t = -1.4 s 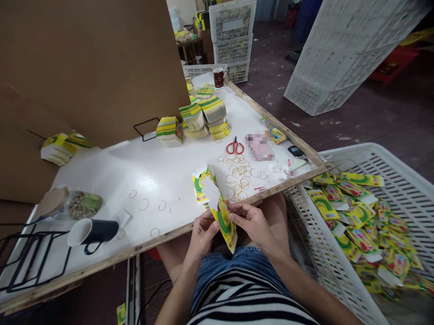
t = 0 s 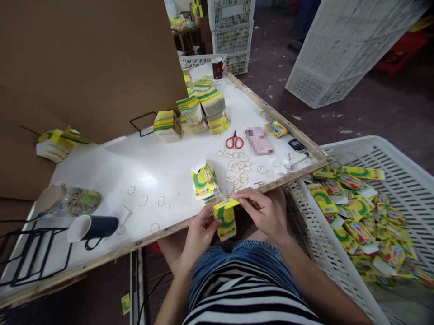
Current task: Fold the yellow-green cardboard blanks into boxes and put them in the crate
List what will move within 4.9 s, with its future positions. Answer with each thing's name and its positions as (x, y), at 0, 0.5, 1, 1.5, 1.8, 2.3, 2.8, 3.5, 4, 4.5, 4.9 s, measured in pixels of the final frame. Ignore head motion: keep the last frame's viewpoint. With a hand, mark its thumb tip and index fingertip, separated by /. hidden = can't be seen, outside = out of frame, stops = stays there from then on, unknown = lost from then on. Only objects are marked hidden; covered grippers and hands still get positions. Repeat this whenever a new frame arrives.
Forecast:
yellow-green cardboard box: (226, 218) (230, 219) (234, 227) (251, 201) hidden hidden hidden hidden hidden hidden hidden
yellow-green cardboard box: (203, 180) (203, 180) (203, 180) (203, 180) (203, 181) (222, 195) (212, 218) (216, 211) (227, 229) (226, 229) (225, 224)
left hand: (223, 220)/(220, 202) (228, 221)/(225, 200) (232, 225)/(229, 204) (224, 214)/(220, 197) (207, 197)/(209, 193) (219, 219)/(227, 217) (205, 220)/(217, 212) (216, 216)/(200, 198) (226, 230)/(218, 207) (224, 224)/(218, 202) (226, 223)/(224, 205)
right hand: (240, 200)/(233, 201) (234, 211)/(227, 201) (237, 206)/(230, 203) (265, 196)/(257, 192) (273, 190)/(268, 184) (232, 196)/(228, 199) (224, 215)/(223, 210) (226, 213)/(226, 198) (233, 214)/(229, 218) (241, 206)/(229, 207) (233, 213)/(228, 204)

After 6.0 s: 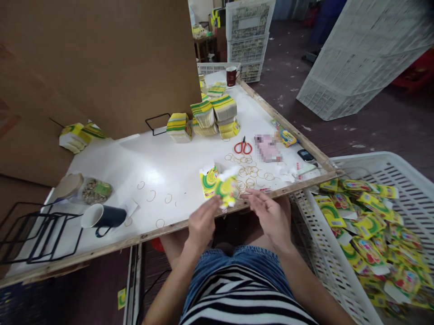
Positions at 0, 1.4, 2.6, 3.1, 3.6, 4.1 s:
yellow-green cardboard box: (224, 189) (231, 210) (234, 220) (233, 219) (236, 220) (274, 194)
left hand: (213, 209)/(224, 201) (228, 217)/(216, 195) (232, 221)/(230, 201) (233, 221)/(230, 201) (235, 221)/(231, 205) (233, 212)/(227, 191)
right hand: (250, 195)/(247, 191) (237, 214)/(237, 194) (238, 212)/(235, 202) (235, 213)/(236, 202) (244, 209)/(244, 208) (290, 200)/(292, 201)

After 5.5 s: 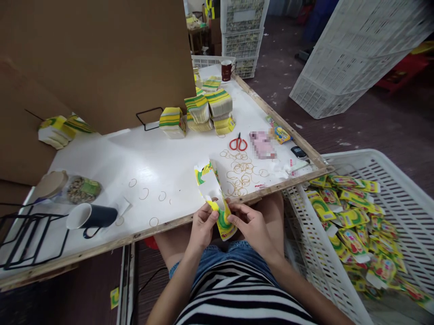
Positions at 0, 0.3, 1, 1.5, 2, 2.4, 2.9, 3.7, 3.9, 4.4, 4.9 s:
yellow-green cardboard box: (222, 213) (221, 212) (231, 226) (229, 221) (229, 222) (231, 221) (248, 200) hidden hidden hidden hidden
yellow-green cardboard box: (203, 175) (203, 175) (203, 175) (203, 175) (203, 175) (203, 175) (203, 175) (230, 199) (221, 212) (229, 224) (219, 214)
left hand: (218, 211)/(220, 201) (220, 211)/(223, 205) (228, 228)/(224, 212) (227, 220)/(224, 203) (228, 221)/(225, 199) (229, 222)/(225, 202) (227, 211)/(228, 194) (220, 214)/(217, 195) (213, 213)/(226, 201) (218, 218)/(229, 211) (215, 209)/(218, 200)
right hand: (226, 216)/(226, 208) (225, 217)/(225, 210) (236, 212)/(232, 209) (243, 204)/(234, 206) (232, 214)/(231, 201) (236, 206)/(233, 204) (263, 204)/(261, 206) (239, 202)/(235, 200) (229, 212)/(231, 208) (229, 214)/(220, 213) (223, 221)/(223, 207)

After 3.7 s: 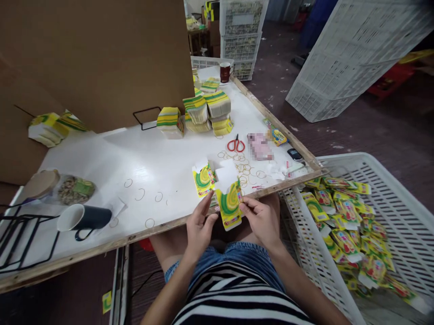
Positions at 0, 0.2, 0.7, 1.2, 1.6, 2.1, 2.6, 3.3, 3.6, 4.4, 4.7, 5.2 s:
yellow-green cardboard box: (229, 200) (220, 213) (228, 226) (218, 215) (223, 210) (224, 213) (230, 225) (227, 220) (232, 221) hidden hidden hidden
yellow-green cardboard box: (203, 179) (203, 179) (203, 179) (203, 179) (203, 179) (203, 179) (203, 179) (203, 179) (203, 179) (218, 185) (223, 204) (219, 211)
left hand: (219, 215)/(216, 197) (212, 214)/(224, 202) (216, 220)/(227, 212) (214, 211)/(216, 201) (225, 214)/(221, 206) (218, 218)/(207, 194) (224, 228)/(213, 197) (224, 220)/(222, 200) (227, 221)/(223, 203) (209, 207)/(218, 202) (216, 215)/(214, 197) (218, 211)/(221, 209)
right hand: (237, 204)/(233, 201) (228, 214)/(229, 209) (227, 216)/(218, 214) (221, 222)/(221, 208) (227, 211)/(226, 216) (229, 217)/(226, 195) (233, 209)/(228, 205) (230, 212)/(226, 201) (233, 206)/(228, 203) (239, 195)/(233, 195) (235, 205)/(237, 202) (226, 215)/(225, 214)

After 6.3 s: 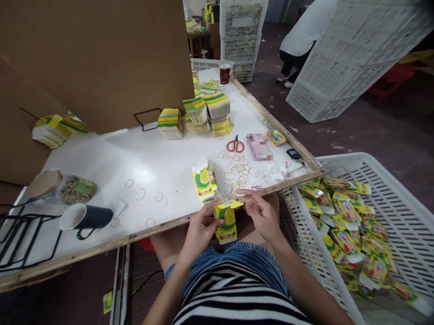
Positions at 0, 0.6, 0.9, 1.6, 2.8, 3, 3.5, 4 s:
yellow-green cardboard box: (227, 221) (227, 221) (228, 223) (233, 222) (341, 243) stops
yellow-green cardboard box: (204, 180) (204, 180) (204, 180) (204, 180) (218, 212) (214, 217) (222, 208) (226, 228)
left hand: (225, 220)/(222, 203) (226, 221)/(224, 201) (226, 222)/(223, 201) (232, 221)/(229, 204) (212, 213)/(222, 202) (211, 225)/(224, 214) (220, 210)/(214, 198) (225, 229)/(220, 212)
right hand: (243, 201)/(235, 196) (231, 214)/(226, 200) (231, 217)/(228, 204) (238, 207)/(232, 204) (231, 213)/(235, 204) (226, 214)/(226, 207) (228, 211)/(230, 213) (233, 213)/(231, 215)

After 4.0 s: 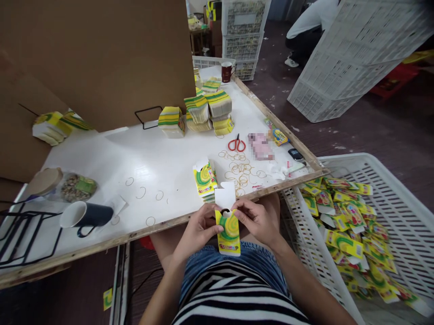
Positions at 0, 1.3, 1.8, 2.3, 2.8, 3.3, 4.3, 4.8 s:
yellow-green cardboard box: (228, 228) (272, 192) hidden hidden hidden hidden hidden hidden
yellow-green cardboard box: (204, 177) (204, 177) (227, 193) (223, 213) (222, 208) (226, 226) (225, 219) (297, 185)
left hand: (226, 229)/(221, 212) (225, 207)/(223, 189) (212, 210)/(222, 205) (214, 217)/(225, 209) (218, 206)/(218, 201) (224, 228)/(221, 210) (224, 219)/(221, 200) (218, 204)/(214, 183)
right hand: (234, 212)/(232, 215) (283, 194)/(284, 190) (242, 194)/(240, 191) (230, 208)/(231, 207) (230, 207)/(231, 211) (233, 212)/(229, 210) (229, 210)/(225, 201) (306, 189)/(306, 187)

